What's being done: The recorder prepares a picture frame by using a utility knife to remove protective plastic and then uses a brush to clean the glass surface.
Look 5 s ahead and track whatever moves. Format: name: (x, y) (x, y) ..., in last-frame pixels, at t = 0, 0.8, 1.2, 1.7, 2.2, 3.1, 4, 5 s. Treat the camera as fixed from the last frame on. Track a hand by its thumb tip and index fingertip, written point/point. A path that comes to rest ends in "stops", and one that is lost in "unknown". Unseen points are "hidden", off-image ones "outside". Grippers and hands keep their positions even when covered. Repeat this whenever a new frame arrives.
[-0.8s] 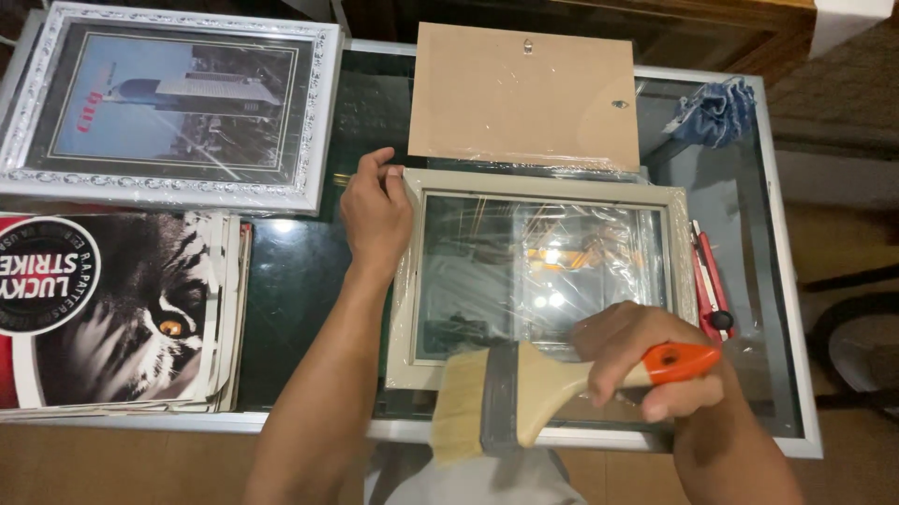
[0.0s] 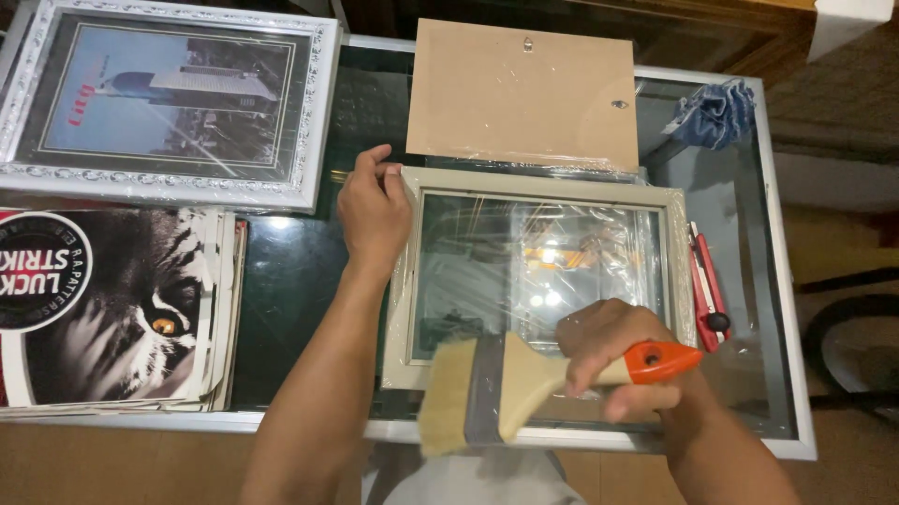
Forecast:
wide paintbrush with orange-tipped handle: (537, 382) (750, 240) (548, 266) (776, 224) (566, 266) (687, 283) (731, 336) (638, 222)
right hand: (602, 420)/(564, 397) (819, 239)/(816, 245) (574, 320)/(573, 280) (838, 247)/(832, 235) (596, 300)/(593, 276) (735, 314)/(721, 286) (789, 353)/(767, 339) (639, 265)/(664, 235)

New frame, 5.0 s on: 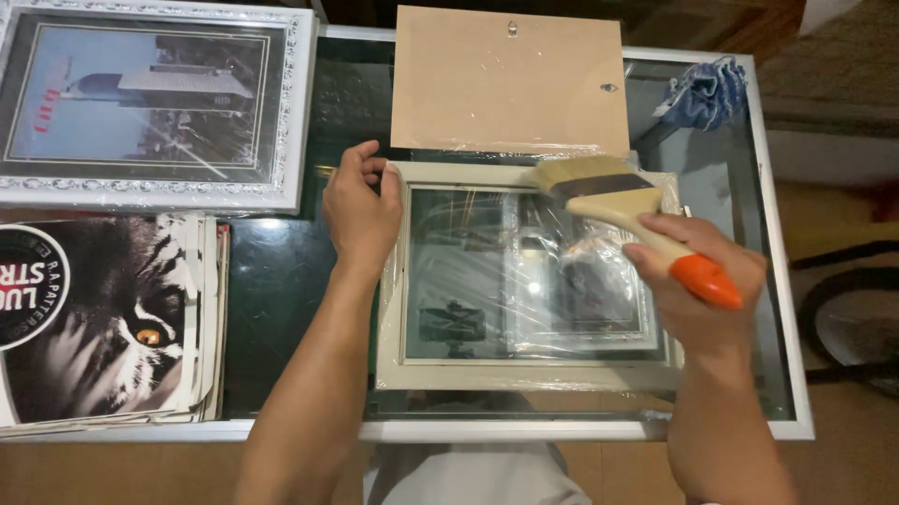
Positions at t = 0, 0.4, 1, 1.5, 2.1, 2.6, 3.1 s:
wide paintbrush with orange-tipped handle: (625, 208) (676, 325) (627, 397) (463, 237) (617, 410) (548, 230) (722, 210)
left hand: (388, 172)/(376, 150) (387, 174)/(375, 151) (389, 173)/(378, 151) (355, 159)/(369, 147) (366, 161)/(369, 148) (371, 164)/(367, 150) (397, 177)/(377, 152)
right hand: (628, 250)/(651, 219) (796, 314)/(735, 308) (686, 366)/(657, 372) (473, 302)/(469, 252) (683, 367)/(645, 363) (634, 228)/(597, 209) (789, 222)/(836, 211)

